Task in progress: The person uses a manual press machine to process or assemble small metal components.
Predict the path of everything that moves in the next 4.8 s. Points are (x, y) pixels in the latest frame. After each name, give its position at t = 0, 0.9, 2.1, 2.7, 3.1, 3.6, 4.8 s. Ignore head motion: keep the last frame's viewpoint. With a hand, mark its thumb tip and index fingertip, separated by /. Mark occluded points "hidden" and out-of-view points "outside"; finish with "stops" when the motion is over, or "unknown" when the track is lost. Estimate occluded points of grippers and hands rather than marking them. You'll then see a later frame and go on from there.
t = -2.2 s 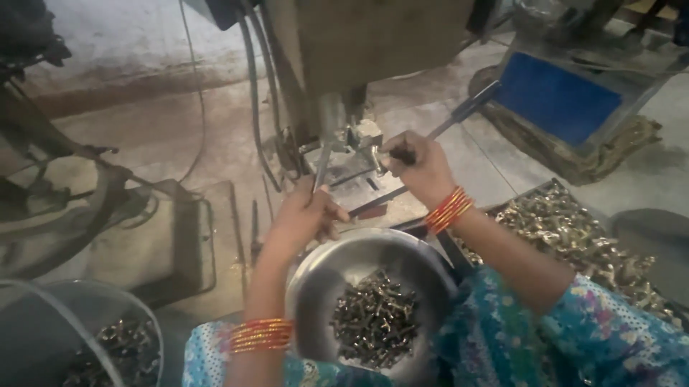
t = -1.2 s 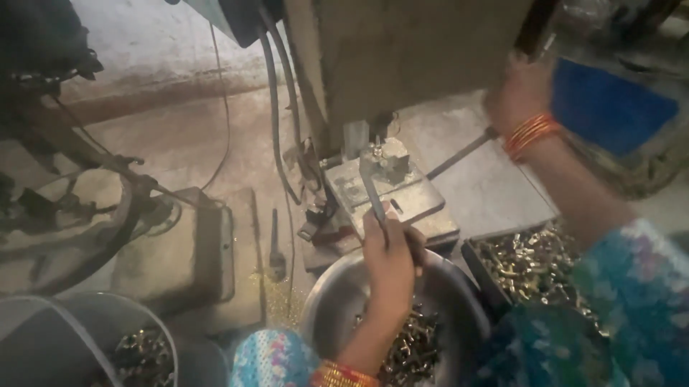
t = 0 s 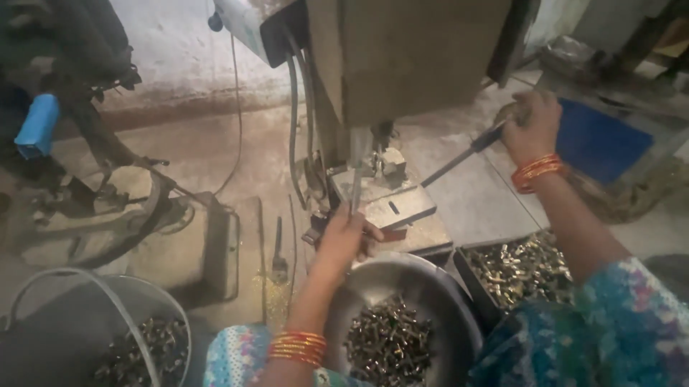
left hand: (360, 212)/(366, 210) (361, 227)/(364, 225) (352, 223)/(355, 222) (359, 224)/(364, 226) (357, 223)/(360, 228) (366, 221)/(366, 226) (367, 209)/(372, 219)
right hand: (504, 122)/(510, 103) (407, 243)/(389, 239) (440, 196)/(437, 202) (427, 191)/(424, 200) (422, 195)/(420, 202) (425, 191)/(423, 199) (450, 161)/(446, 165)

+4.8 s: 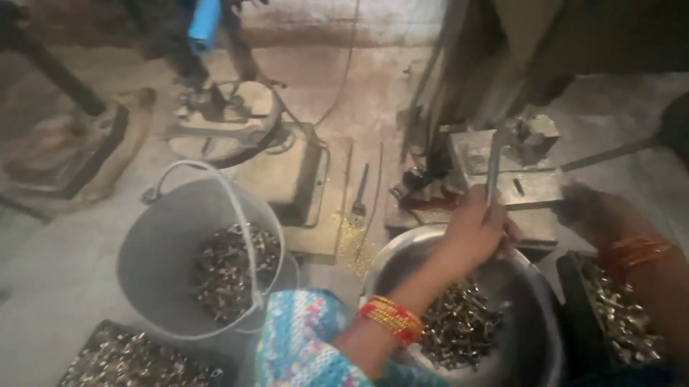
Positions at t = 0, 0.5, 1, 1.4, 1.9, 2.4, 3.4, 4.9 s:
flat steel clamp lever: (493, 170) (490, 175) (502, 172) (503, 181) (500, 180) (494, 182) (504, 180) (521, 180)
long press lever with dark grip: (641, 146) (641, 146) (641, 146) (641, 146) (641, 146) (641, 146) (641, 146) (671, 156)
small brass fitting: hidden hidden hidden hidden hidden hidden (550, 189) (544, 137)
left hand: (503, 198)/(502, 211) (498, 207)/(493, 208) (509, 213)/(503, 214) (509, 216)/(507, 215) (507, 212)/(502, 218) (501, 216)/(496, 218) (506, 219)/(509, 211) (538, 221)/(539, 211)

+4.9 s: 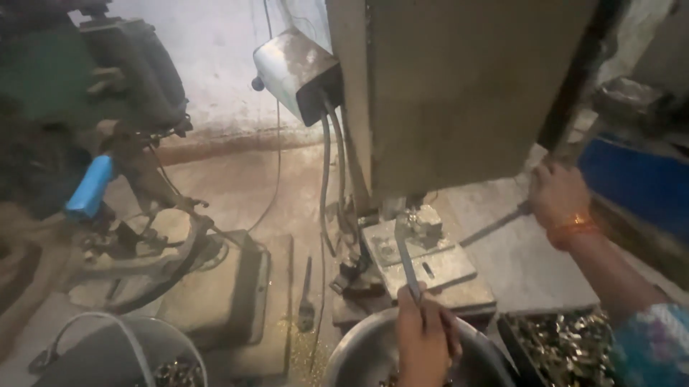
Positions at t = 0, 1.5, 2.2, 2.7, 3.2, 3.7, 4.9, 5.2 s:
flat steel clamp lever: (407, 261) (386, 261) (387, 266) (390, 264) (387, 265) (393, 266) (412, 256) (410, 246)
long press lever with dark grip: (517, 213) (527, 233) (527, 233) (527, 233) (527, 233) (527, 233) (524, 226) (519, 211)
small brass fitting: hidden hidden (559, 285) (464, 258) (450, 262) (422, 233) (420, 213) (420, 213)
left hand: (430, 298)/(430, 287) (386, 283)/(390, 294) (389, 288)/(393, 296) (391, 287)/(395, 296) (391, 285)/(394, 291) (399, 289)/(405, 286) (430, 292)/(437, 287) (428, 276)/(428, 278)
right hand: (536, 187)/(537, 174) (585, 371)/(583, 348) (564, 295)/(563, 293) (473, 265)/(469, 251) (456, 272)/(455, 261) (430, 251)/(430, 245) (560, 198)/(553, 194) (553, 176)/(555, 164)

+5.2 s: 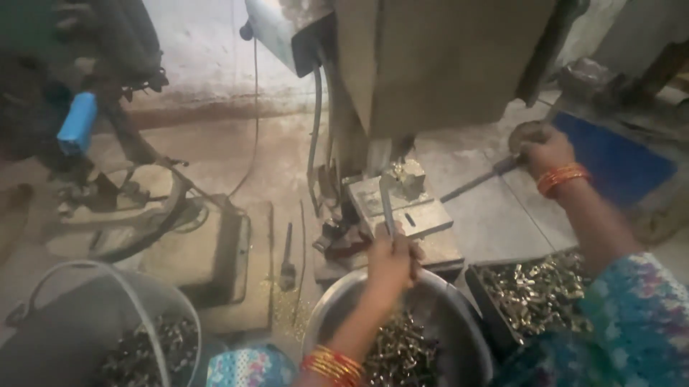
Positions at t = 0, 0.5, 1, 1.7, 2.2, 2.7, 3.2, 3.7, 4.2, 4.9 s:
flat steel clamp lever: (386, 207) (371, 216) (365, 216) (367, 221) (367, 220) (396, 223) (391, 211) (391, 216) (366, 221) (382, 223)
long press lever with dark grip: (491, 173) (499, 186) stops
small brass fitting: hidden hidden hidden (508, 216) (399, 190) (401, 181) (401, 181) (401, 181) hidden hidden
left hand: (403, 235)/(403, 238) (375, 232)/(376, 239) (369, 234)/(371, 244) (371, 238)/(372, 246) (370, 246)/(375, 249) (416, 247)/(421, 257) (406, 238)/(412, 233) (403, 233)/(408, 248) (368, 243)/(371, 247) (394, 255)/(391, 256)
right hand: (524, 144)/(526, 133) (539, 303)/(538, 283) (536, 310)/(539, 290) (511, 218)/(507, 206) (410, 209)/(407, 200) (510, 142)/(523, 128) (536, 159)/(525, 151) (528, 151)/(527, 138) (568, 320)/(575, 281) (578, 327)/(575, 306)

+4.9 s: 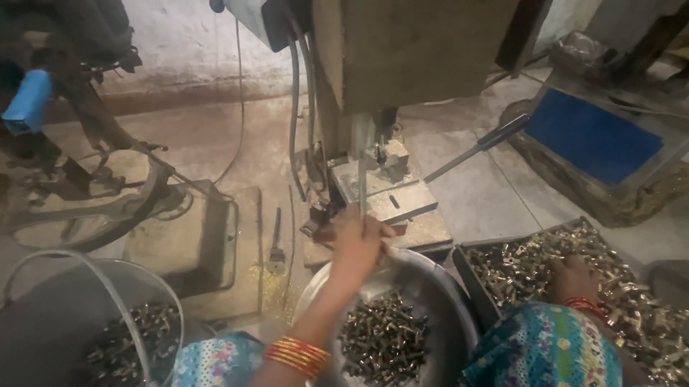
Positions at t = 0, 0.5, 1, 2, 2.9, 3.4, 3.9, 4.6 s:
flat steel clamp lever: (363, 188) (339, 187) (375, 195) (338, 184) (373, 190) (348, 184) (363, 185) (333, 187)
small brass fitting: hidden hidden hidden hidden (453, 176) (416, 191) (413, 188) (431, 223)
left hand: (375, 217)/(373, 219) (338, 213)/(342, 218) (399, 219)/(396, 220) (338, 206)/(343, 213) (391, 212)/(390, 219) (349, 202)/(356, 206) (383, 204)/(385, 208) (333, 203)/(337, 211)
right hand: (551, 284)/(548, 265) (552, 283)/(547, 265) (552, 286)/(547, 268) (551, 277)/(546, 261) (459, 187)/(452, 162) (422, 197)/(418, 186) (419, 192)/(417, 182) (438, 232)/(435, 223)

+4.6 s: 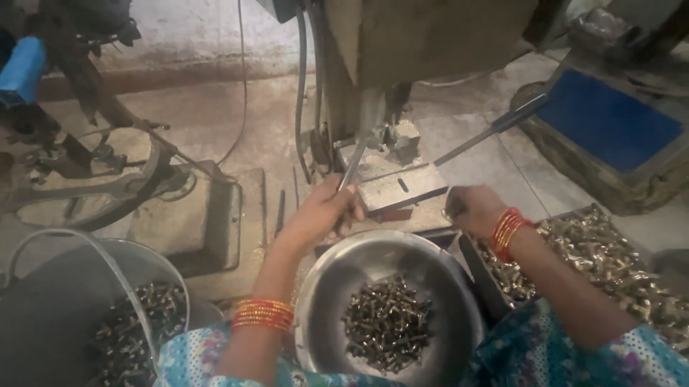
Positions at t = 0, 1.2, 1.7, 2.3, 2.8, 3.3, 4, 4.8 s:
flat steel clamp lever: (351, 168) (349, 167) (387, 171) (352, 164) (383, 169) (383, 171) (385, 172) (351, 163)
small brass fitting: (449, 209) (451, 178) (448, 162) (446, 161) (443, 164) (435, 170) (434, 167) (432, 163)
left hand: (352, 185)/(354, 194) (351, 186)/(357, 190) (407, 191)/(413, 198) (353, 180)/(357, 195) (404, 196)/(403, 199) (400, 202)/(395, 198) (401, 198)/(409, 209) (348, 186)/(353, 190)
right hand: (456, 217)/(453, 208) (456, 181)/(456, 175) (450, 164)/(452, 156) (449, 164)/(450, 154) (446, 167)/(447, 158) (438, 172)/(438, 161) stops

